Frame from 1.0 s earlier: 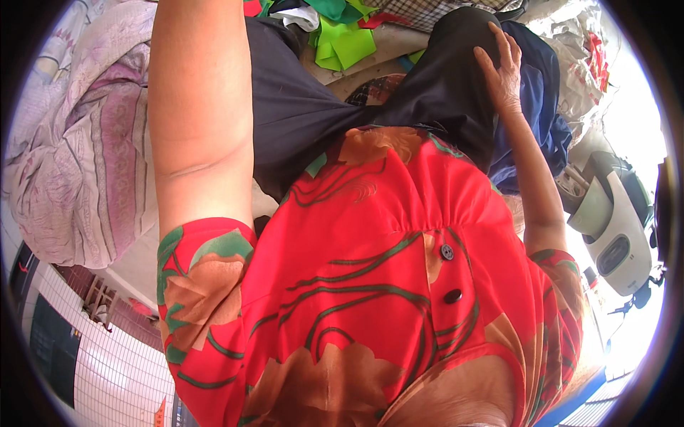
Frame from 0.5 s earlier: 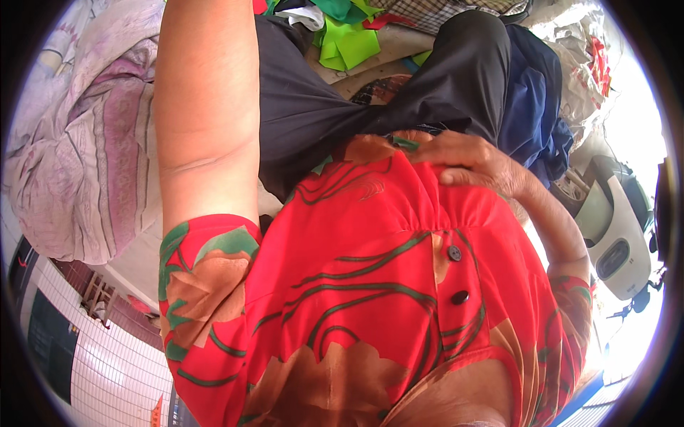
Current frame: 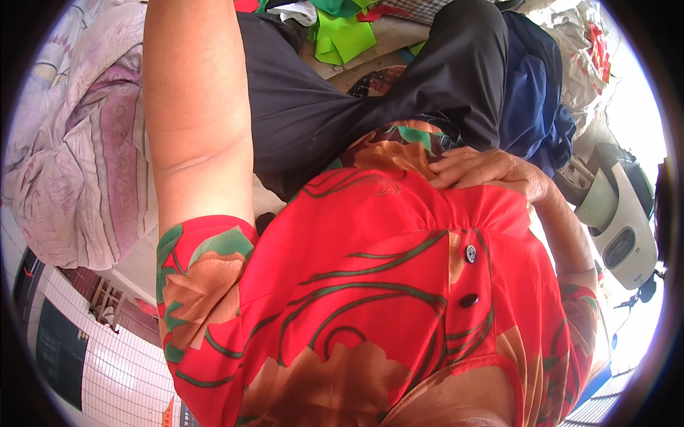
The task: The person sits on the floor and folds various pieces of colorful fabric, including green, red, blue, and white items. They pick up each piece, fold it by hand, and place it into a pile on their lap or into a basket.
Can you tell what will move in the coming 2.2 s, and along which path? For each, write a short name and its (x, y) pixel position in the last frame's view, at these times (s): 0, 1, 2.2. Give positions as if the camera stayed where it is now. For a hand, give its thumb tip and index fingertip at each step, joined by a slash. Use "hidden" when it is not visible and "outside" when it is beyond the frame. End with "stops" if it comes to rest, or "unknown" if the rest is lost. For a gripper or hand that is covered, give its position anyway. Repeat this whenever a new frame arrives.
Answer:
left hand: outside (426, 142)/(425, 125) (410, 186)/(423, 143)
right hand: (485, 201)/(450, 195) (503, 187)/(460, 179) (501, 173)/(455, 169)

